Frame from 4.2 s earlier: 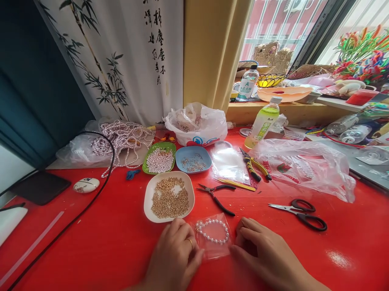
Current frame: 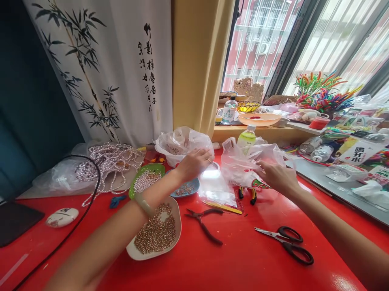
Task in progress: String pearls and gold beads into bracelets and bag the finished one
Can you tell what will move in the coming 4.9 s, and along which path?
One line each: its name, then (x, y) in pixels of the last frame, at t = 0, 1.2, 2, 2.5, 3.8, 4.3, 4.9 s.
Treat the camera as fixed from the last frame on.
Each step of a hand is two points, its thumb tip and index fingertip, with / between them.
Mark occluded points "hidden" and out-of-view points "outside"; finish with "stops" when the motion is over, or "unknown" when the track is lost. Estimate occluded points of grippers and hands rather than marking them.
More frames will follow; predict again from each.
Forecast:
translucent plastic shopping bag with red print: (254, 164) (242, 163) (257, 165) (256, 175) stops
round grey-white wire spool: (210, 171) (210, 171) (210, 171) hidden (198, 149) (150, 121) (121, 115)
stack of clear zip bags: (217, 188) (217, 188) (217, 188) hidden (211, 177) stops
left hand: (210, 162)/(215, 157) (143, 176)/(148, 177) (164, 174)/(167, 176) unknown
right hand: (256, 168)/(259, 166) (180, 180)/(178, 184) (233, 173)/(231, 171) unknown

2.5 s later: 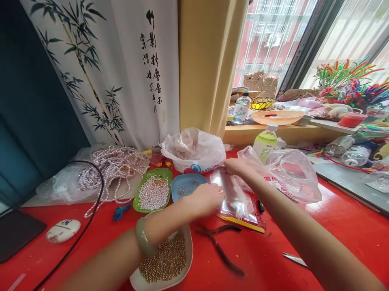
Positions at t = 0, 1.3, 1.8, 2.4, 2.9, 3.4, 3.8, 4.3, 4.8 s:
round grey-white wire spool: hidden (209, 154) (153, 124) (120, 118) (229, 205) stops
black-handled pliers: (218, 240) (218, 240) (218, 240) (213, 239) (217, 246) (233, 230) stops
thin beading wire: hidden hidden hidden hidden hidden hidden (199, 213) (181, 205) (177, 206)

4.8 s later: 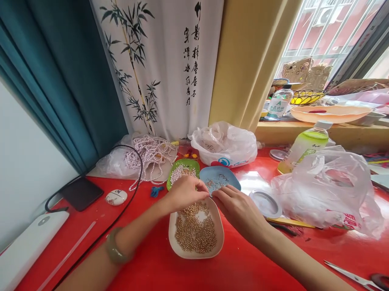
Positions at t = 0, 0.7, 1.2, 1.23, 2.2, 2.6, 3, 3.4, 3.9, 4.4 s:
thin beading wire: (210, 195) (209, 206) (211, 205) (211, 204) (216, 203) stops
left hand: (208, 194)/(209, 197) (196, 213)/(202, 216) (200, 208)/(202, 211) (202, 206)/(204, 208) (214, 197)/(212, 197) (214, 199)/(213, 196) (204, 182)/(206, 183) (206, 184)/(208, 187) (206, 184)/(208, 186) (207, 187)/(208, 186)
right hand: (216, 199)/(215, 204) (215, 206)/(215, 214) (215, 204)/(216, 212) (215, 205)/(216, 212) (218, 209)/(221, 215) (217, 205)/(219, 213) (218, 200)/(218, 209) stops

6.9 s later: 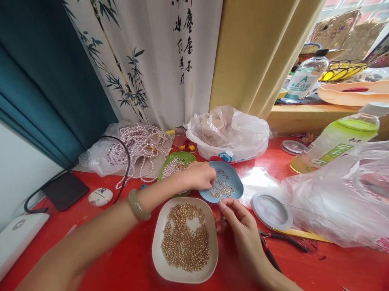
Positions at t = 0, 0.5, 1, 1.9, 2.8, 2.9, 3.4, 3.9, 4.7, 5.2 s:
thin beading wire: (218, 203) (218, 204) (213, 213) (211, 211) (212, 210) (211, 211) stops
left hand: (208, 184)/(210, 189) (211, 184)/(211, 187) (211, 196)/(208, 192) (212, 206)/(210, 202) (209, 202)/(211, 194) (206, 195)/(208, 189) (179, 167)/(182, 164) (181, 164)/(186, 162) (185, 166)/(188, 159) (178, 160)/(182, 161)
right hand: (220, 202)/(220, 212) (220, 203)/(220, 213) (215, 214)/(217, 227) (213, 215)/(216, 227) (213, 212)/(213, 222) (213, 212)/(212, 222) (212, 211)/(212, 220) stops

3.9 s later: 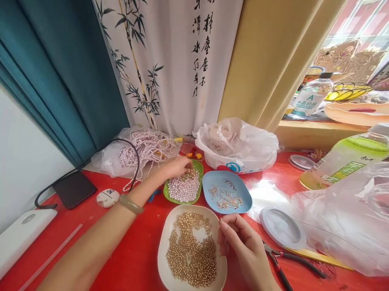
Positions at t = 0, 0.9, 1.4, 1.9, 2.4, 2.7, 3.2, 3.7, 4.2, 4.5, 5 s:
left hand: (188, 172)/(192, 169) (192, 173)/(195, 167) (185, 167)/(189, 168) (190, 170)/(191, 171) (193, 171)/(195, 168) (192, 167)/(193, 168) (163, 191)/(164, 192) (176, 172)/(180, 173) (196, 170)/(198, 170) (195, 164)/(195, 165) (211, 190)/(208, 193)

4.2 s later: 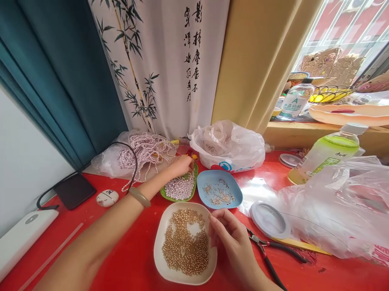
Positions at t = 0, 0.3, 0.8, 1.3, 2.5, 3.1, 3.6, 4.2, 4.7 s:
thin beading wire: (210, 214) (209, 215) (210, 217) (209, 215) (212, 213) (214, 210) (213, 212) (212, 213) (212, 222)
left hand: (191, 170)/(193, 170) (189, 164)/(190, 165) (202, 186)/(200, 189) (204, 191)/(199, 193) (206, 191)/(199, 195) (212, 209)/(206, 204) (216, 213)/(213, 217) (213, 217)/(212, 220) (213, 218)/(214, 221)
right hand: (210, 216)/(210, 225) (210, 215)/(210, 224) (210, 217)/(212, 228) (210, 220)/(213, 230) (213, 214)/(215, 226) (219, 211)/(218, 219) (218, 211)/(215, 220) (219, 213)/(211, 210) (216, 214)/(208, 211)

